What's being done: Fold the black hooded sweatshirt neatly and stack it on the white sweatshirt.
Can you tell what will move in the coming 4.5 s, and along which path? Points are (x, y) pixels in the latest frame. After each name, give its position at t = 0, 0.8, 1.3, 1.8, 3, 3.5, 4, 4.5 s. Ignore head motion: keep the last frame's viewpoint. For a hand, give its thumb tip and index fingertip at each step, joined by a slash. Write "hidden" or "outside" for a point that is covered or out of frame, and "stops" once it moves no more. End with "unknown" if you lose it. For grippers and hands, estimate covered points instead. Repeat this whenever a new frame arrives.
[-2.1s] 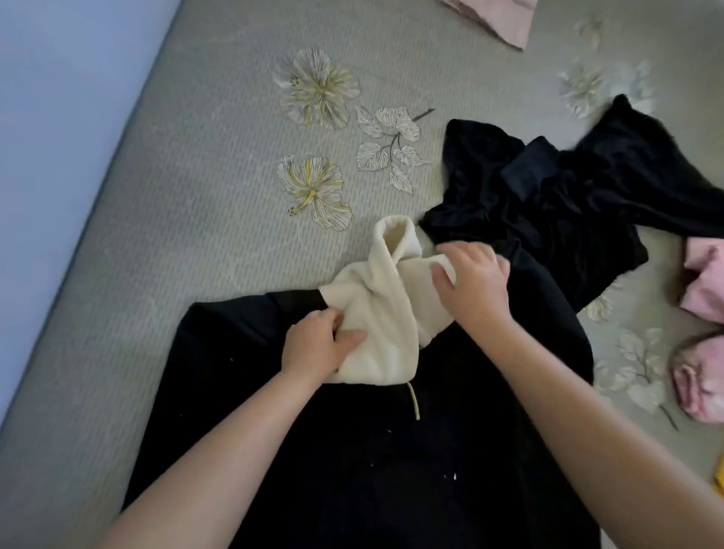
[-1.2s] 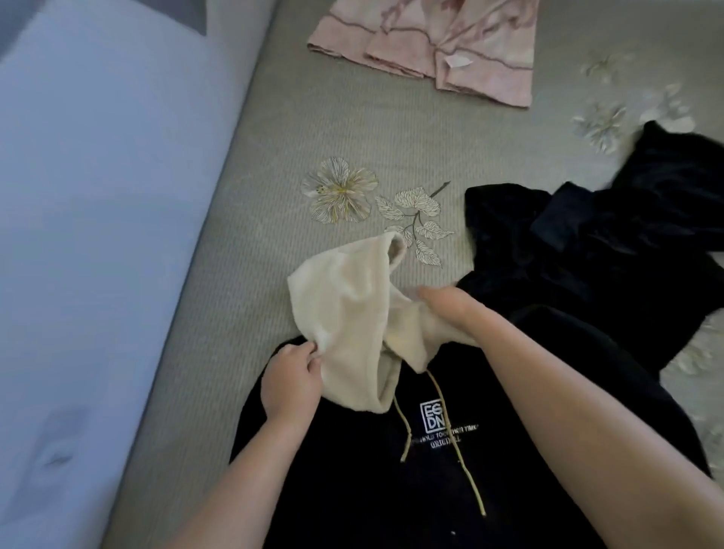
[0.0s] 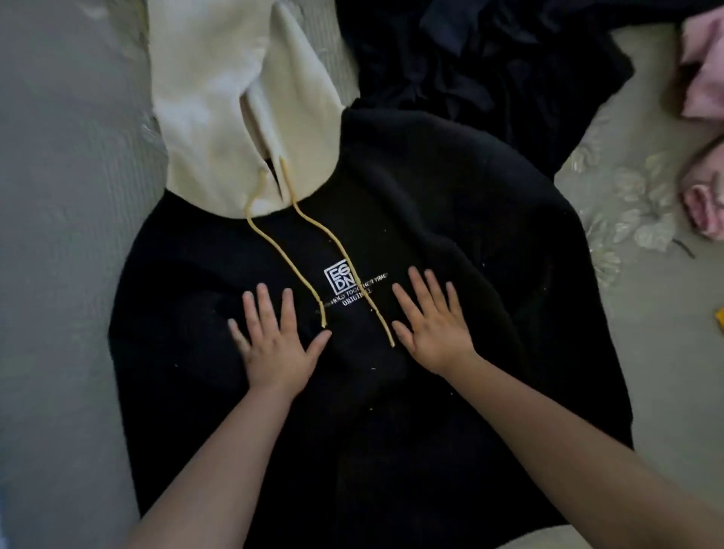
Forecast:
black hoodie with cream hood: (368, 362) (370, 393) (501, 444) outside (382, 361) (379, 350) (403, 366) (398, 371)
left hand: (324, 328)/(280, 286) (463, 362)/(443, 318) (537, 317)/(499, 254) (348, 390)/(269, 332) (228, 375)/(246, 337) (413, 389)/(386, 349) (334, 412)/(338, 425) (409, 414)/(399, 372)
right hand: (395, 320)/(396, 279) (635, 328)/(625, 335) outside outside (552, 244)/(537, 195) (540, 326)/(523, 328) (577, 361)/(576, 365) (550, 472)/(520, 433)

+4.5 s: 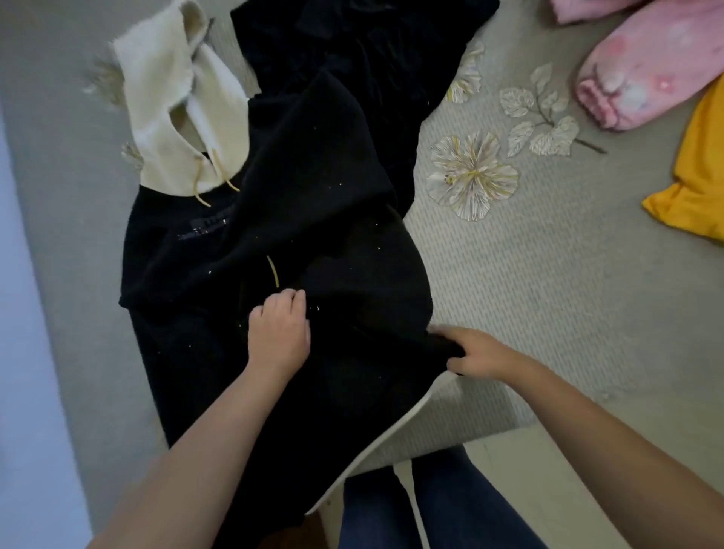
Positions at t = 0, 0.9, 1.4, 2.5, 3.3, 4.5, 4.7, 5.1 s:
black hoodie with cream hood: (288, 283) (305, 304) (312, 310) (290, 333) (269, 346) (274, 326) (274, 333) (221, 363)
left hand: (303, 316)/(295, 286) (356, 404)/(355, 401) (371, 421)/(377, 402) (226, 510)/(235, 493) (170, 382)/(162, 367) (153, 479)/(137, 478) (153, 535)/(148, 530) outside
right hand: (443, 360)/(423, 334) (476, 393)/(482, 409) (519, 377)/(531, 375) (395, 453)/(387, 407) (301, 318)/(289, 282) (237, 393)/(222, 360) (244, 400)/(227, 367) (242, 379)/(220, 348)

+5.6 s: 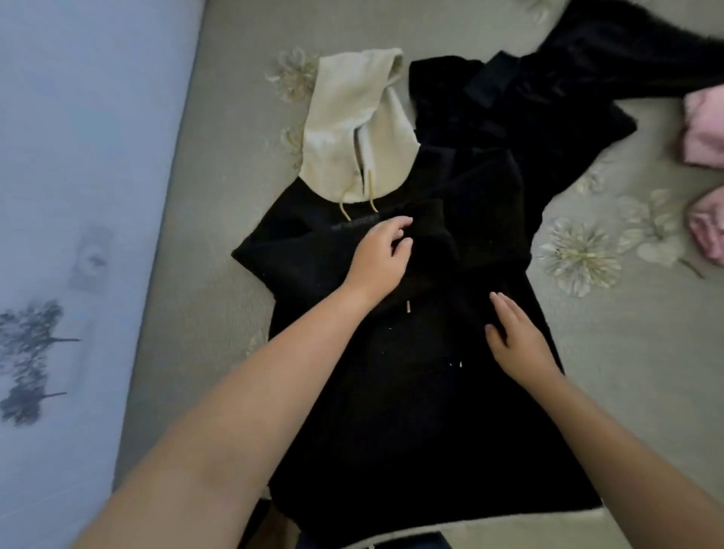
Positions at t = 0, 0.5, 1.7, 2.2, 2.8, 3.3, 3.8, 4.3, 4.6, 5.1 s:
black hoodie with cream hood: (407, 334) (401, 312) (398, 324) (401, 321) (383, 281) (365, 231) (386, 262) (371, 237) (373, 271) (392, 323)
left hand: (408, 239)/(408, 218) (294, 264)/(288, 236) (272, 313)/(268, 304) (260, 326)/(255, 316) (316, 208)/(289, 188) (316, 210)/(297, 215) (316, 212)/(297, 215) (316, 215)/(291, 194) (313, 211)/(311, 209) (381, 277)/(372, 269)
right hand: (484, 326)/(490, 292) (430, 225)/(473, 195) (402, 290)/(406, 246) (405, 287)/(407, 249) (385, 160)/(380, 156) (342, 78)/(343, 63) (358, 83)/(362, 88) (382, 125)/(381, 129) (409, 238)/(408, 245) (436, 228)/(430, 253)

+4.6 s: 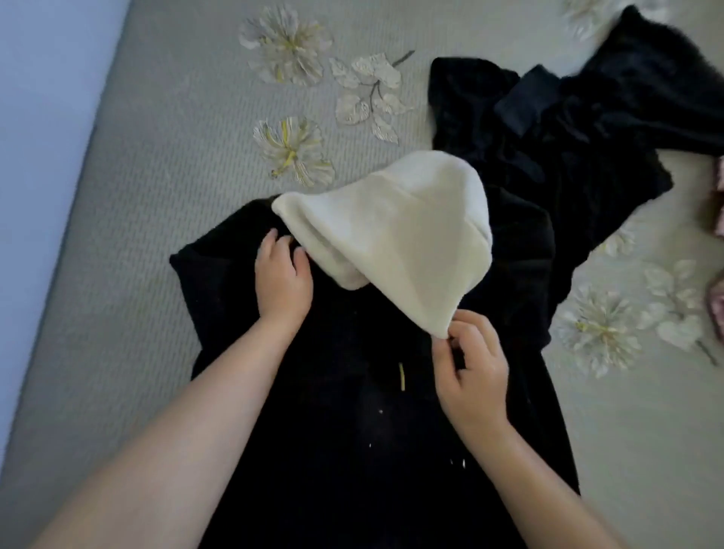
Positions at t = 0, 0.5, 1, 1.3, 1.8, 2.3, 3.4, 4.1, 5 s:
black hoodie with cream hood: (379, 368) (392, 425) (413, 459) (384, 428) (381, 427) (386, 454) outside (446, 543) (399, 432)
left hand: (296, 247)/(291, 240) (382, 358)/(369, 340) (315, 325)/(313, 317) (337, 427)/(294, 395) (346, 476)/(337, 425) outside outside (248, 481)/(256, 471) (285, 363)/(287, 360)
right hand: (436, 330)/(429, 333) (468, 311)/(449, 332) (461, 321)/(467, 283) (461, 377)/(487, 345) (428, 463)/(424, 420) outside outside (552, 419)/(551, 440) (443, 340)/(452, 320)

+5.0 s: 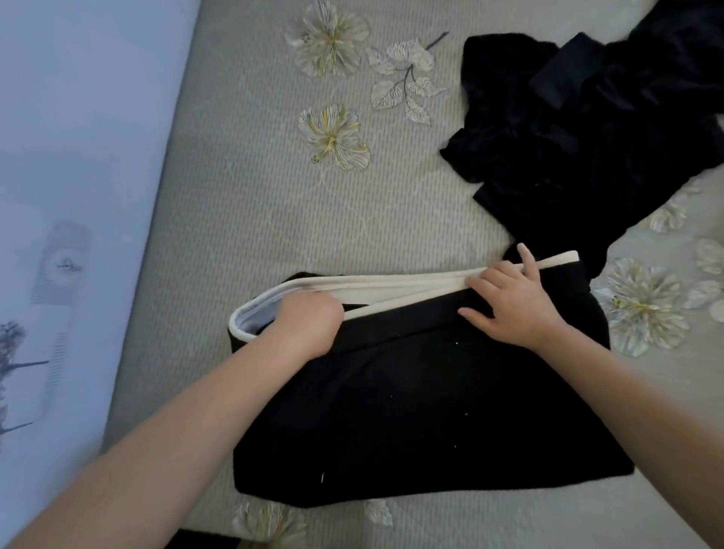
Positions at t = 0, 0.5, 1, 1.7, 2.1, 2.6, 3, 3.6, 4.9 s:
black hoodie with cream hood: (424, 385) (411, 365) (411, 367) (504, 429) (642, 479) (612, 444) (622, 436) outside hidden
left hand: (325, 320)/(327, 319) (321, 272)/(310, 269) (326, 283)/(317, 261) (372, 435)/(345, 413) (497, 422)/(539, 403) (501, 414)/(572, 409) (504, 382)/(548, 386) outside unknown
right hand: (468, 308)/(477, 289) (474, 257)/(480, 256) (471, 269)/(475, 240) (574, 489)/(528, 459) (533, 490)/(580, 463) (488, 484)/(559, 492) (506, 535)/(544, 519) outside unknown

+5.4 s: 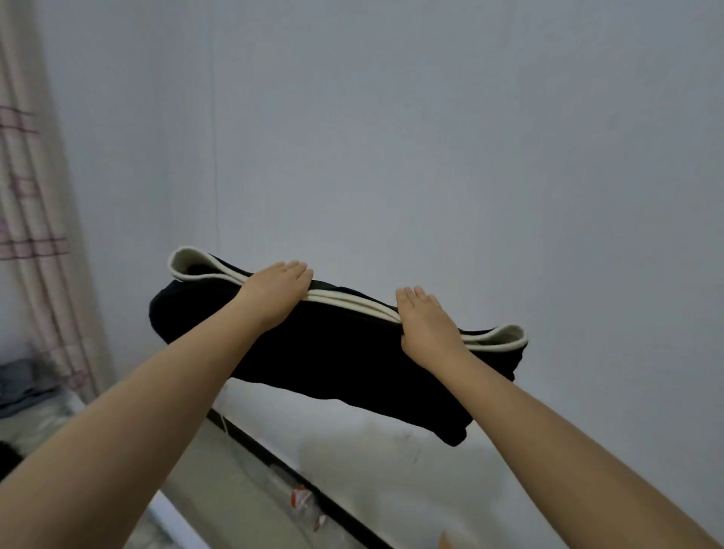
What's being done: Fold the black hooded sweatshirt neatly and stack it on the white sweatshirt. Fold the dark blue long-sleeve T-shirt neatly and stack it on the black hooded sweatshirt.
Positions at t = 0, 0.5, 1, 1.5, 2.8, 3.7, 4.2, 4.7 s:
black hoodie with cream hood: (339, 345) (300, 300) (233, 310) (92, 299) outside outside hidden hidden
left hand: (296, 282)/(313, 264) (264, 266)/(269, 254) (192, 289)/(193, 274) (33, 286)/(34, 270) outside outside outside outside
right hand: (408, 324)/(396, 280) (340, 275)/(330, 252) (258, 288)/(244, 271) (122, 280)/(105, 268) outside outside outside outside

